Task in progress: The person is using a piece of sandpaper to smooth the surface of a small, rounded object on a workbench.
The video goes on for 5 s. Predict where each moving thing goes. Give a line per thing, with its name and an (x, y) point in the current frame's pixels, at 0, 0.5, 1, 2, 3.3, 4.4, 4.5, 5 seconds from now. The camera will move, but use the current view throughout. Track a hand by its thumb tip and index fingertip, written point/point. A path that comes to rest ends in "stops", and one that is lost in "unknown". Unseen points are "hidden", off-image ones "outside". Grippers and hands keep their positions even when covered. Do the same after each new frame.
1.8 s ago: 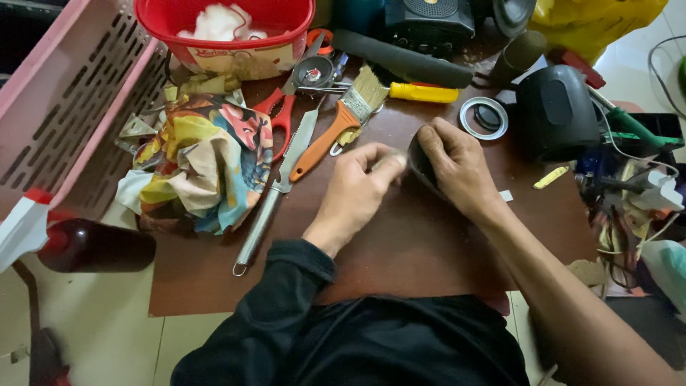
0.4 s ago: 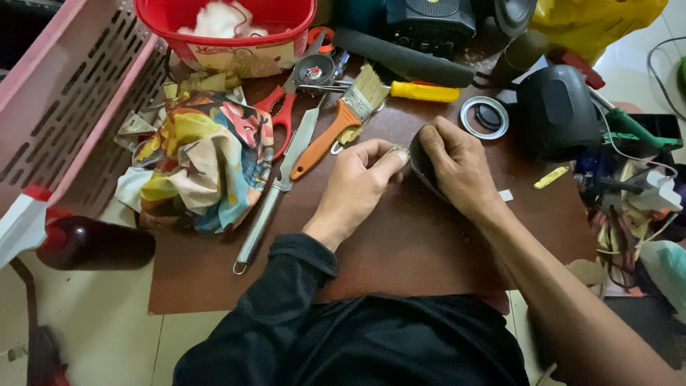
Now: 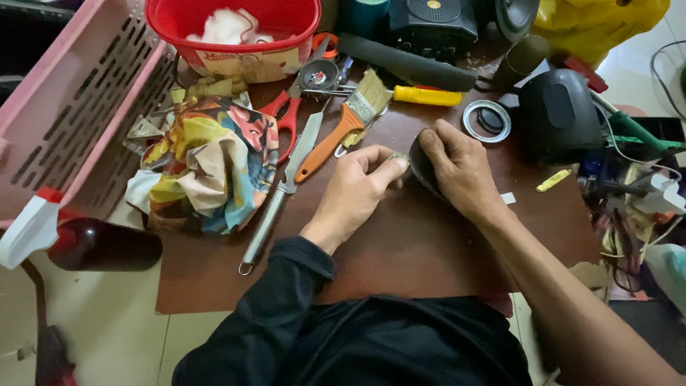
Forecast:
curved dark metal shell: (424, 164) (436, 154) (435, 161) (432, 166) stops
small razor blade: (400, 159) (402, 144) (410, 163) (410, 157) (411, 158) (410, 158) (412, 161) (409, 152)
left hand: (404, 160)/(404, 165) (405, 148)/(408, 148) (409, 161)/(416, 166) stops
right hand: (425, 132)/(431, 151) (439, 124)/(442, 138) (443, 137)/(448, 145) (433, 138)/(445, 147) stops

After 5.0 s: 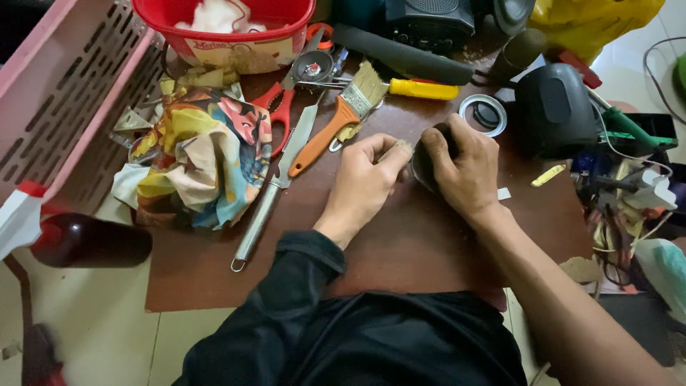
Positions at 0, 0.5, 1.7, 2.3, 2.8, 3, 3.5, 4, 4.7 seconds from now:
small razor blade: (405, 145) (406, 151) (408, 153) (408, 155) (407, 149) (408, 153) (409, 153) (407, 155) (414, 156)
right hand: (429, 130)/(442, 142) (431, 128)/(441, 141) (436, 122)/(440, 135) (434, 123)/(442, 134) (431, 123)/(442, 138) (432, 123)/(442, 137) (432, 124)/(440, 138) (433, 125)/(441, 137) (441, 120)/(447, 132)

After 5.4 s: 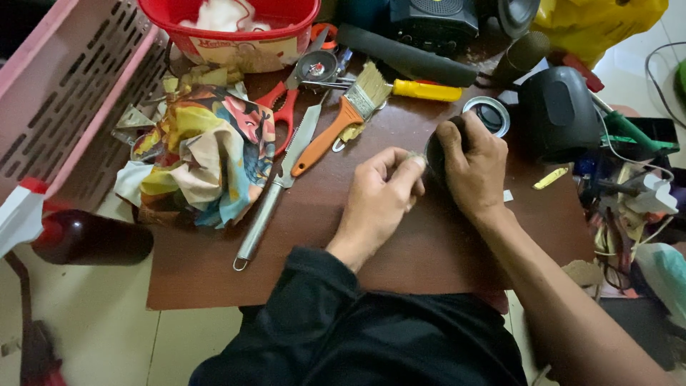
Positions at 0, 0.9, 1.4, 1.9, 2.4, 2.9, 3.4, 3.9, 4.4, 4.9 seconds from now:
curved dark metal shell: (439, 152) (438, 152) (440, 153) (425, 146) (427, 150) (422, 161) (440, 147) (426, 165) (415, 163) (418, 168)
small razor blade: (419, 158) (415, 153) (417, 156) (379, 146) (380, 144) (384, 143) (385, 134) (395, 150) stops
left hand: (420, 161)/(425, 169) (416, 158)/(422, 165) (418, 157)/(425, 165) (380, 152)/(386, 158) (383, 151)/(385, 146) (384, 149)/(388, 148) (383, 141)/(382, 141) (398, 154)/(392, 155) (391, 151)/(386, 149) (394, 150)/(390, 151)
right hand: (445, 123)/(451, 135) (443, 122)/(452, 139) (445, 123)/(454, 137) (430, 135)/(442, 120) (399, 163)/(449, 118) (399, 196)/(431, 115) (433, 167)/(429, 138) (419, 164)/(433, 126) (390, 185)/(409, 133) (393, 189)/(407, 140)

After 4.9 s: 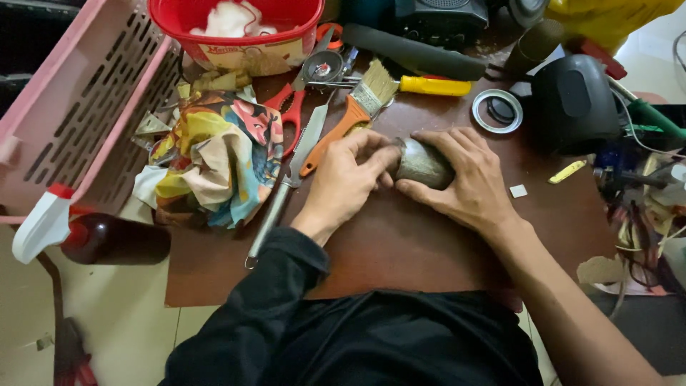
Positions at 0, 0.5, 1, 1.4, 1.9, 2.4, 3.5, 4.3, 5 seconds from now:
curved dark metal shell: (424, 165) (428, 166) (431, 163) (430, 165) (429, 166) (448, 156) (456, 153) (451, 159) (493, 119)
small razor blade: (397, 145) (395, 135) (416, 135) (412, 135) (402, 131) (402, 134) hidden (385, 119) (385, 119)
orange-handled paintbrush: (353, 114) (353, 114) (353, 114) (353, 114) (353, 114) (353, 114) (379, 121) (392, 141) (397, 138)
left hand: (399, 148)/(396, 149) (396, 138)/(395, 144) (418, 138)/(416, 140) (415, 136)/(418, 141) (407, 133)/(411, 142) (410, 134)/(410, 143) (374, 134)/(373, 122) (379, 138)/(377, 150) (384, 146)/(389, 150)
right hand: (400, 186)/(413, 137) (400, 191)/(413, 137) (401, 193)/(427, 126) (404, 194)/(424, 132) (405, 195)/(424, 134) (414, 175)/(453, 115) (424, 175)/(455, 115) (425, 178)/(449, 122) (479, 130)/(503, 79)

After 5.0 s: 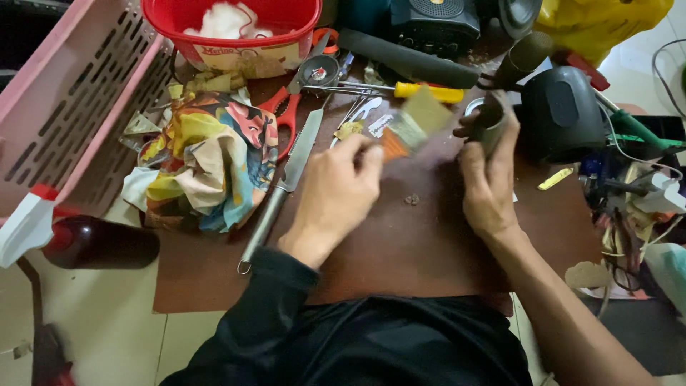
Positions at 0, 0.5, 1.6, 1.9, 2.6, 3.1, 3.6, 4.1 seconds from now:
curved dark metal shell: (488, 127) (490, 142) (398, 177) (413, 185) (432, 181) (423, 181) (441, 162) (436, 167)
small razor blade: (381, 125) (381, 125) (381, 125) (381, 125) (389, 127) (392, 143) (420, 146) (420, 148)
orange-handled paintbrush: (393, 144) (420, 161) (330, 94) stops
left hand: (381, 151)/(385, 155) (407, 159)/(414, 159) (361, 137)/(368, 139) (375, 157)/(377, 151) (371, 123)/(370, 121) (400, 150)/(385, 147) (423, 152)/(423, 147) (423, 157)/(427, 154)
right hand: (474, 137)/(497, 88) (524, 130)/(496, 108) (567, 123)/(462, 104) (446, 133)/(445, 114) (402, 208)/(426, 157) (392, 209)/(410, 155) (422, 181)/(445, 128) (417, 187)/(433, 139)

